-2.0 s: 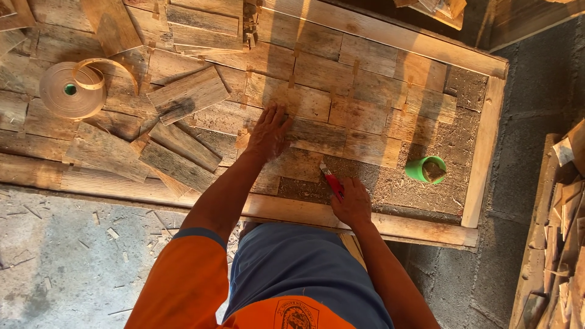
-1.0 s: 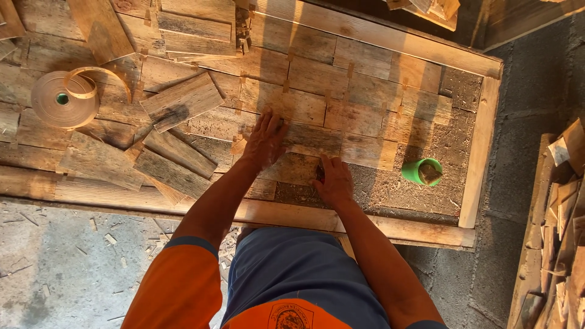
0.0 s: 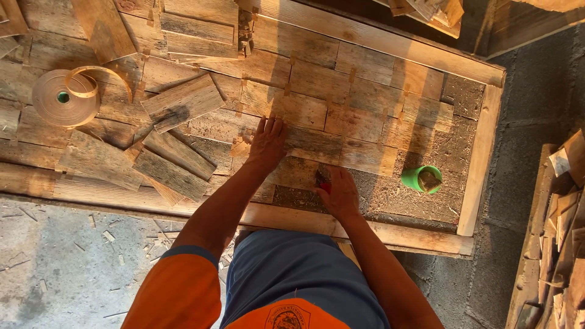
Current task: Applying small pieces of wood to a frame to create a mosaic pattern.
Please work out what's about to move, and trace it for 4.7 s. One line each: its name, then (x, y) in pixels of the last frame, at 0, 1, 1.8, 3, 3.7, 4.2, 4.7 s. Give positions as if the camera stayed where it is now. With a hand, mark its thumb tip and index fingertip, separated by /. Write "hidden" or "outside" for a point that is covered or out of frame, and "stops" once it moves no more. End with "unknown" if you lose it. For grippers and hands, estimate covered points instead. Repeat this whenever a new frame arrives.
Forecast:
red utility knife: (324, 183) (320, 134) (302, 119) (304, 120) (311, 125) (322, 128) (334, 122)
right hand: (316, 191)/(331, 167) (332, 141)/(325, 129) (321, 121)/(310, 115) (317, 120)/(310, 113) (326, 125)/(320, 120) (337, 128)/(329, 121) (342, 128)/(338, 122)

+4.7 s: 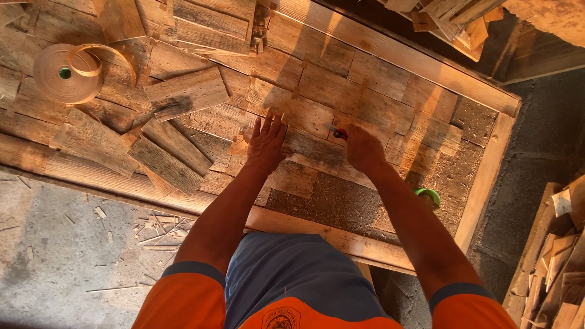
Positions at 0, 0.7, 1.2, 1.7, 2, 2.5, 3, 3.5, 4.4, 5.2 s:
red utility knife: (340, 133) (300, 126) (334, 116) (341, 145) (324, 133) (327, 140) (337, 213) stops
left hand: (291, 159)/(286, 118) (288, 158)/(292, 130) (289, 156)/(292, 132) (285, 154)/(293, 129) (286, 152)/(295, 123) (287, 155)/(294, 126) (280, 149)/(293, 126) (277, 145)/(289, 126) (245, 156)/(246, 148) (226, 143)/(225, 138)
right hand: (348, 141)/(344, 134) (299, 130)/(304, 119) (325, 122)/(334, 112) (330, 151)/(336, 148) (316, 135)/(324, 133) (317, 142)/(326, 139) (331, 217)/(338, 210) (330, 223)/(338, 212) (330, 221)/(335, 212) (328, 219)/(336, 210)

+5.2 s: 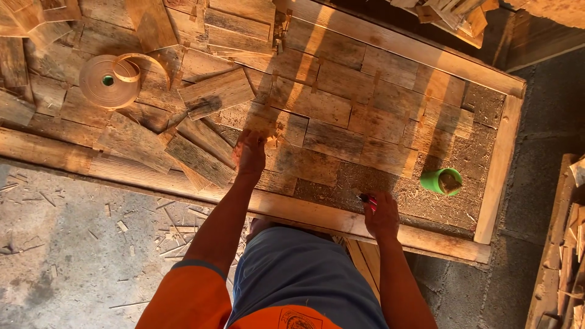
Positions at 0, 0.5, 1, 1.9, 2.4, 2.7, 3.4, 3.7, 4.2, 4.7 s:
red utility knife: (369, 201) (370, 200) (383, 200) stops
small strip of brown paper tape: hidden (263, 149) (351, 188) (416, 194) (439, 192) (454, 187) (450, 178) (454, 180) (460, 181) (461, 177)
left hand: (263, 140)/(263, 134) (266, 145)/(266, 148) (352, 194)/(352, 185) (410, 184)/(409, 178) (440, 188)/(440, 184) (453, 188)/(448, 186) (452, 174)/(423, 165) (448, 172)/(422, 163) (459, 177)/(454, 165) (450, 177)/(448, 165)
right hand: (366, 204)/(372, 195) (367, 198)/(370, 193) (354, 196)/(352, 194) (423, 206)/(428, 195) (440, 194)/(437, 193) (459, 191)/(457, 191) (456, 179)/(466, 181) (463, 184)/(474, 186) (463, 182)/(475, 180) (470, 184)/(481, 177)

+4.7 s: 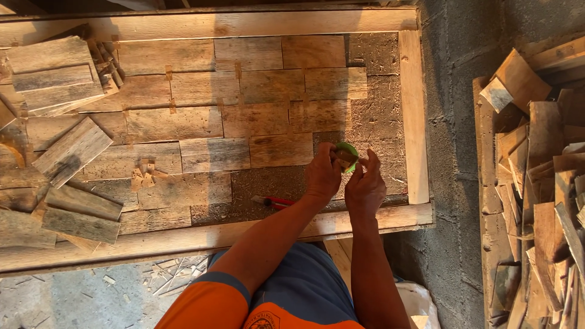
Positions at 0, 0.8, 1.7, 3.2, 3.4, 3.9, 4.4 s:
small strip of brown paper tape: (347, 157) (328, 159) (191, 167) (164, 150) stops
left hand: (339, 160)/(332, 148) (322, 157)/(313, 147) (185, 177)/(180, 171) (174, 178)/(171, 168) stops
right hand: (357, 164)/(368, 151) (355, 159)/(367, 150) (199, 156)/(205, 154) (162, 144)/(166, 140) (166, 143)/(169, 137) (162, 140)/(169, 128) (165, 140)/(165, 127)

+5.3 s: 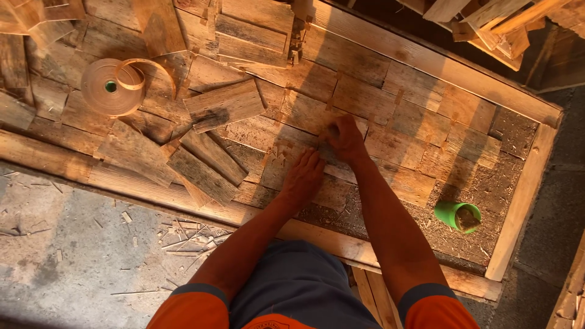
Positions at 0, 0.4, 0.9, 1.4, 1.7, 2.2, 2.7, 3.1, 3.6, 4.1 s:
small strip of brown paper tape: hidden hidden (252, 213) (314, 196) (349, 218) (405, 237) (448, 239) (470, 223) (465, 217) (474, 220)
left hand: (318, 175)/(321, 160) (275, 204)/(274, 192) (259, 214)/(256, 201) (305, 192)/(308, 190) (346, 212)/(346, 210) (400, 229)/(398, 231) (448, 236)/(445, 236) (455, 215)/(447, 215) (471, 215)/(446, 200) (477, 213)/(464, 200)
right hand: (324, 136)/(331, 126) (307, 155)/(309, 152) (291, 166)/(295, 162) (322, 194)/(323, 192) (352, 225)/(356, 219) (414, 253)/(417, 246) (452, 244)/(452, 239) (475, 227)/(483, 229) (470, 220)/(476, 223) (480, 226)/(488, 227)

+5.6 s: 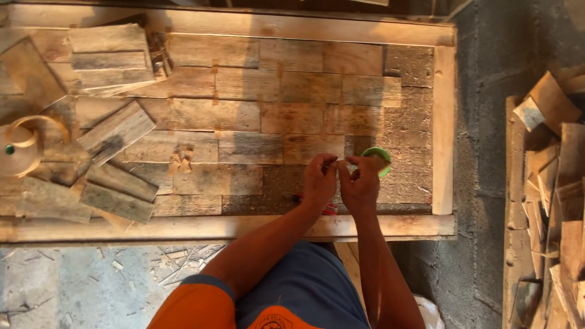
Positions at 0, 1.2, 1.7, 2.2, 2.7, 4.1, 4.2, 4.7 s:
small strip of brown paper tape: (339, 162) (240, 174) (250, 196) (248, 200) (245, 202) (196, 184) stops
left hand: (336, 162)/(336, 159) (204, 210)/(200, 195) (207, 212)/(199, 193) (205, 214)/(198, 194) (202, 216)/(196, 195) (193, 212)/(192, 199) stops
right hand: (340, 162)/(350, 157) (236, 170)/(240, 170) (249, 199)/(253, 197) (246, 201)/(251, 200) (243, 203)/(249, 201) (200, 177)/(204, 176) stops

